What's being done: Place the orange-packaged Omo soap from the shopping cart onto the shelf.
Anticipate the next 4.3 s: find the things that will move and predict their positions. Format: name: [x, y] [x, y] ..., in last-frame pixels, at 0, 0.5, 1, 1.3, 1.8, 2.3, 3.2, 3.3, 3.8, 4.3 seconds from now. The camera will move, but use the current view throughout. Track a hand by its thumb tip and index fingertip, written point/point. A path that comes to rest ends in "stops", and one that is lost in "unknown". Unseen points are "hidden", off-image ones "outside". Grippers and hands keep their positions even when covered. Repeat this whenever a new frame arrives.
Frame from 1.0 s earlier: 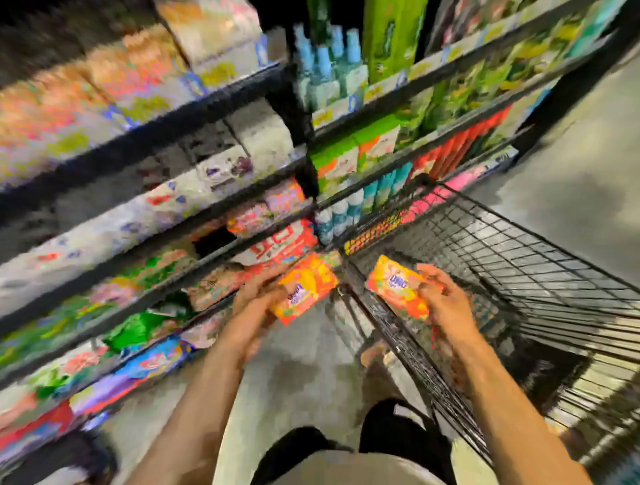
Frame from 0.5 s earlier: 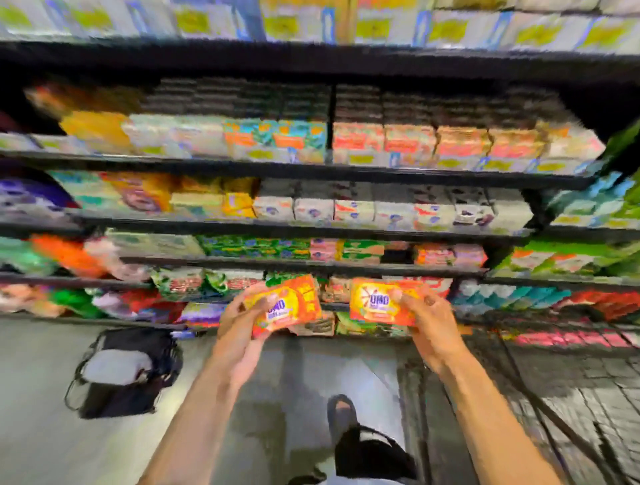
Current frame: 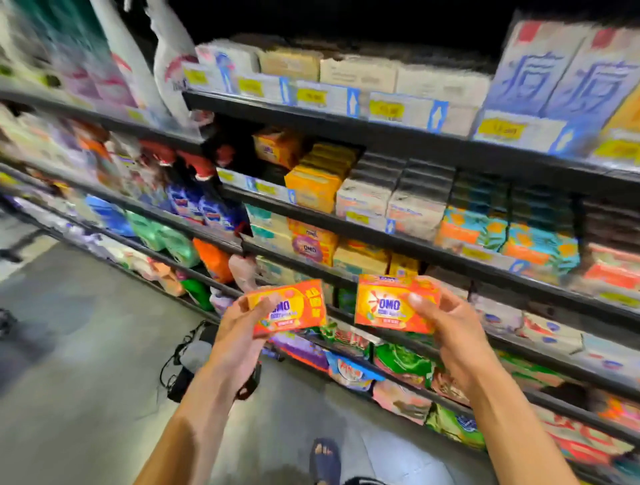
orange OMO soap bar: [396, 304] [262, 186] [232, 142] [236, 155] [251, 159] [230, 149] [203, 124] stops
orange OMO soap bar: [287, 307] [207, 241] [177, 207] [179, 201] [188, 194] [190, 191] [238, 154] [240, 154] [244, 158] [248, 161]
left hand: [282, 300]/[280, 294] [196, 230]/[203, 228] [165, 196]/[180, 193] [167, 190]/[183, 186] [177, 186]/[191, 179] [179, 183]/[193, 175] [229, 217]/[248, 196] [230, 219]/[250, 195] stops
right hand: [413, 300]/[409, 281] [273, 192]/[302, 184] [246, 144]/[266, 144] [249, 154]/[266, 152] [260, 159]/[282, 140] [239, 150]/[257, 130] [238, 158]/[246, 125] [239, 157]/[247, 125] [241, 158]/[252, 129] [245, 168]/[258, 144]

